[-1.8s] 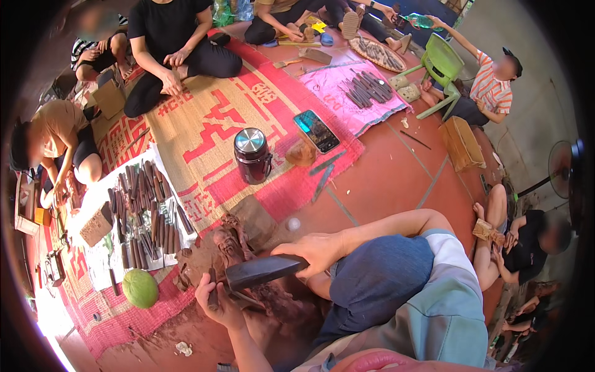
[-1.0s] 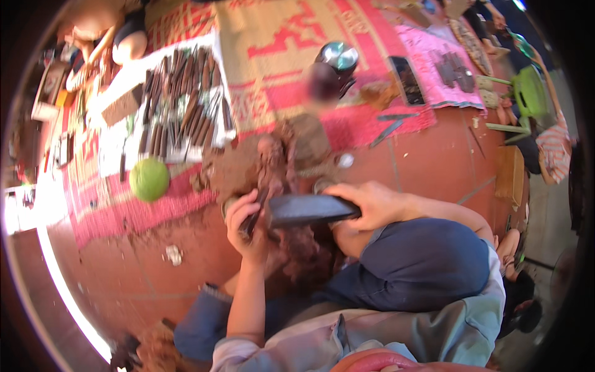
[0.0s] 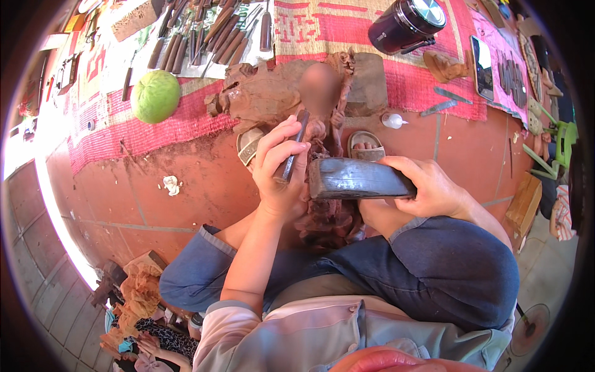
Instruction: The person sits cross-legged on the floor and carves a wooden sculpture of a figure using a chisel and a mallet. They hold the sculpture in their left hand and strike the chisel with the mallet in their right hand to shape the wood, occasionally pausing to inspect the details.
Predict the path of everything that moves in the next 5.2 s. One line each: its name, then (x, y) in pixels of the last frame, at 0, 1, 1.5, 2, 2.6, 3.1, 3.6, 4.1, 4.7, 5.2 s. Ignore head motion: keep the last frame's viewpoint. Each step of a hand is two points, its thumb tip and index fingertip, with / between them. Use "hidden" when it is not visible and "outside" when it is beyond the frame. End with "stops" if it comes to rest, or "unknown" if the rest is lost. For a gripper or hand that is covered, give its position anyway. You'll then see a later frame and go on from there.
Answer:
dark wooden mallet bar: (363, 179) (382, 171) (381, 176) (381, 189) (384, 172) (387, 172) (389, 176) (390, 173) (398, 150) (396, 148)
wooden-handled chisel: (293, 149) (295, 147) (297, 143) (301, 149) (295, 148) (303, 150) (304, 145) (271, 134) (283, 123) (399, 198)
left hand: (306, 146)/(303, 144) (307, 133)/(302, 136) (312, 142)/(301, 144) (321, 148)/(313, 141) (311, 142)/(302, 144) (321, 140)/(309, 135) (316, 146)/(312, 145) (294, 124)/(278, 126) (291, 129)/(287, 116) (394, 212)/(407, 187)
right hand: (398, 198)/(381, 161) (408, 173)/(361, 155) (410, 177)/(372, 155) (410, 176)/(373, 167) (410, 171)/(381, 150) (411, 167)/(377, 151) (412, 172)/(381, 156) (405, 172)/(387, 151) (409, 174)/(410, 155) (408, 164)/(408, 149)

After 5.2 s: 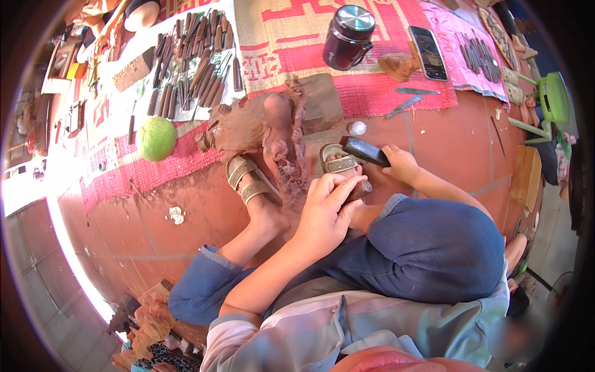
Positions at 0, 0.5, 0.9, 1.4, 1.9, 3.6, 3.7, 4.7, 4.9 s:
dark wooden mallet bar: (372, 154) (385, 150) stops
wooden-handled chisel: (357, 190) (358, 167) (540, 145) hidden (473, 146) (283, 154) (283, 153) (253, 153) (275, 148)
carved reddish wooden figure: (289, 167) (289, 167) (290, 180) (303, 187) (288, 191) (284, 178) (285, 178) (287, 194) (287, 194)
left hand: (356, 204)/(361, 177) (319, 176)/(296, 149) (285, 180)/(276, 154) (306, 171)/(278, 145) (293, 180)/(270, 162) (265, 128)/(276, 126) (266, 128)/(276, 126) (255, 133)/(266, 126) (249, 144)/(261, 135)
right hand: (386, 167)/(384, 153) (342, 185)/(333, 175) (547, 140)/(538, 108) unknown

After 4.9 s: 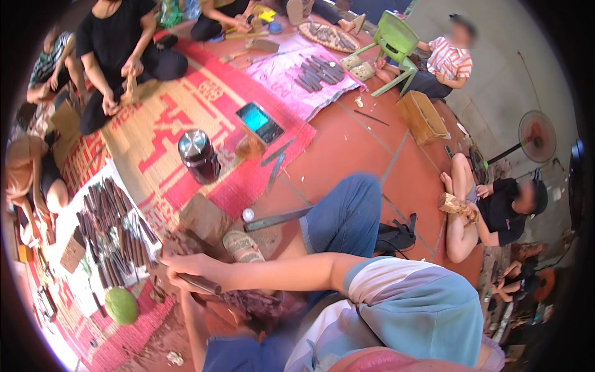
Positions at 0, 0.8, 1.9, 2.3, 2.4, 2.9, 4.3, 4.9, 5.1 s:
wooden-handled chisel: (192, 278) (219, 269) (214, 248) (212, 260) (212, 259) (210, 253) (209, 247) (212, 252) (212, 245)
carved reddish wooden figure: (232, 299) (227, 296) (225, 286) stops
left hand: (184, 280)/(188, 269) (209, 280)/(213, 271) (180, 254)/(188, 253) (182, 255)/(188, 254) (182, 255)/(187, 254) (181, 255)/(189, 253) (191, 259)/(189, 255) stops
right hand: (175, 284)/(179, 279) (206, 274)/(210, 268) (196, 254)/(195, 248) (201, 264)/(197, 263) (200, 263)/(197, 263) (195, 255)/(195, 258) (193, 246)/(190, 250) (197, 254)/(194, 257) (195, 249)/(193, 254)

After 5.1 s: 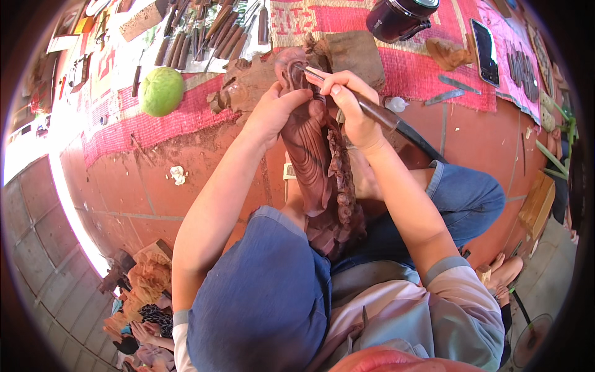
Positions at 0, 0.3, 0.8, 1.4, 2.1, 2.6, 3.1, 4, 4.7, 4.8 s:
wooden-handled chisel: (361, 101) (343, 107) (360, 104) (361, 101) (346, 115) (340, 115) (347, 114) (346, 111) (334, 111) (350, 104)
right hand: (335, 86)/(325, 88) (324, 90)/(316, 91) (334, 87)/(325, 89) (337, 88)/(341, 79) (312, 111)/(320, 103) (309, 109)/(317, 103) (315, 107)/(322, 103) (317, 100)/(320, 100) (306, 94)/(308, 94) (317, 87)/(320, 91)

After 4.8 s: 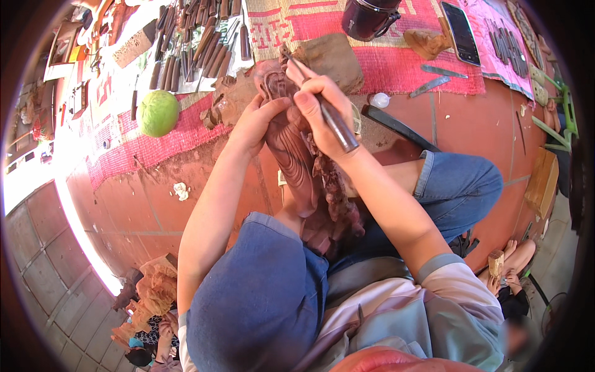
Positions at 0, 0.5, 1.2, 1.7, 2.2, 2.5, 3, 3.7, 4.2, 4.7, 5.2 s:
wooden-handled chisel: (325, 107) (324, 110) (333, 98) (320, 107) (318, 113) (311, 119) (315, 118) (341, 82) (315, 112) (202, 109) (199, 98)
left hand: (283, 96)/(283, 90) (287, 100)/(283, 94) (283, 99)/(282, 93) (283, 99)/(284, 91) (282, 99)/(283, 91) (284, 98)/(285, 91) (282, 98)/(282, 92) (267, 99)/(251, 77) (273, 128)/(278, 116) (240, 95)/(229, 90) (234, 83)/(222, 80)
right hand: (291, 96)/(296, 99) (290, 101)/(295, 104) (306, 88)/(305, 89) (288, 101)/(292, 103) (291, 110)/(295, 104) (284, 115)/(290, 108) (286, 113)/(292, 108) (312, 79)/(310, 78) (286, 127)/(293, 105) (276, 144)/(277, 116) (280, 145)/(280, 118)

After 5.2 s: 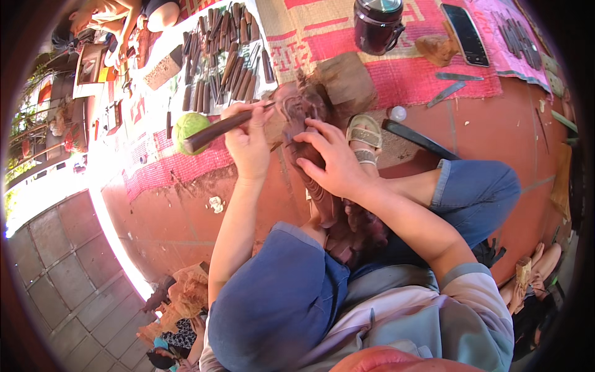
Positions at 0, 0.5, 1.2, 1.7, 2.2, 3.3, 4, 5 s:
wooden-handled chisel: (228, 124) (255, 125) (219, 101) (278, 123) (216, 93) (226, 90) (219, 161) (368, 139)
carved reddish wooden figure: (321, 175) (323, 176) (321, 176) (322, 177) (322, 176) (322, 180) (309, 133) (319, 172)
left hand: (258, 109)/(247, 106) (280, 109)/(273, 106) (249, 92)/(245, 93) (285, 109)/(282, 102) (248, 87)/(245, 89) (258, 90)/(255, 89) (253, 168)/(243, 163) (303, 147)/(285, 115)
right hand: (304, 162)/(302, 138) (305, 162)/(302, 138) (302, 162)/(301, 138) (304, 163)/(302, 139) (305, 161)/(302, 138) (304, 160)/(300, 138) (309, 136)/(306, 116) (362, 143)/(362, 132)

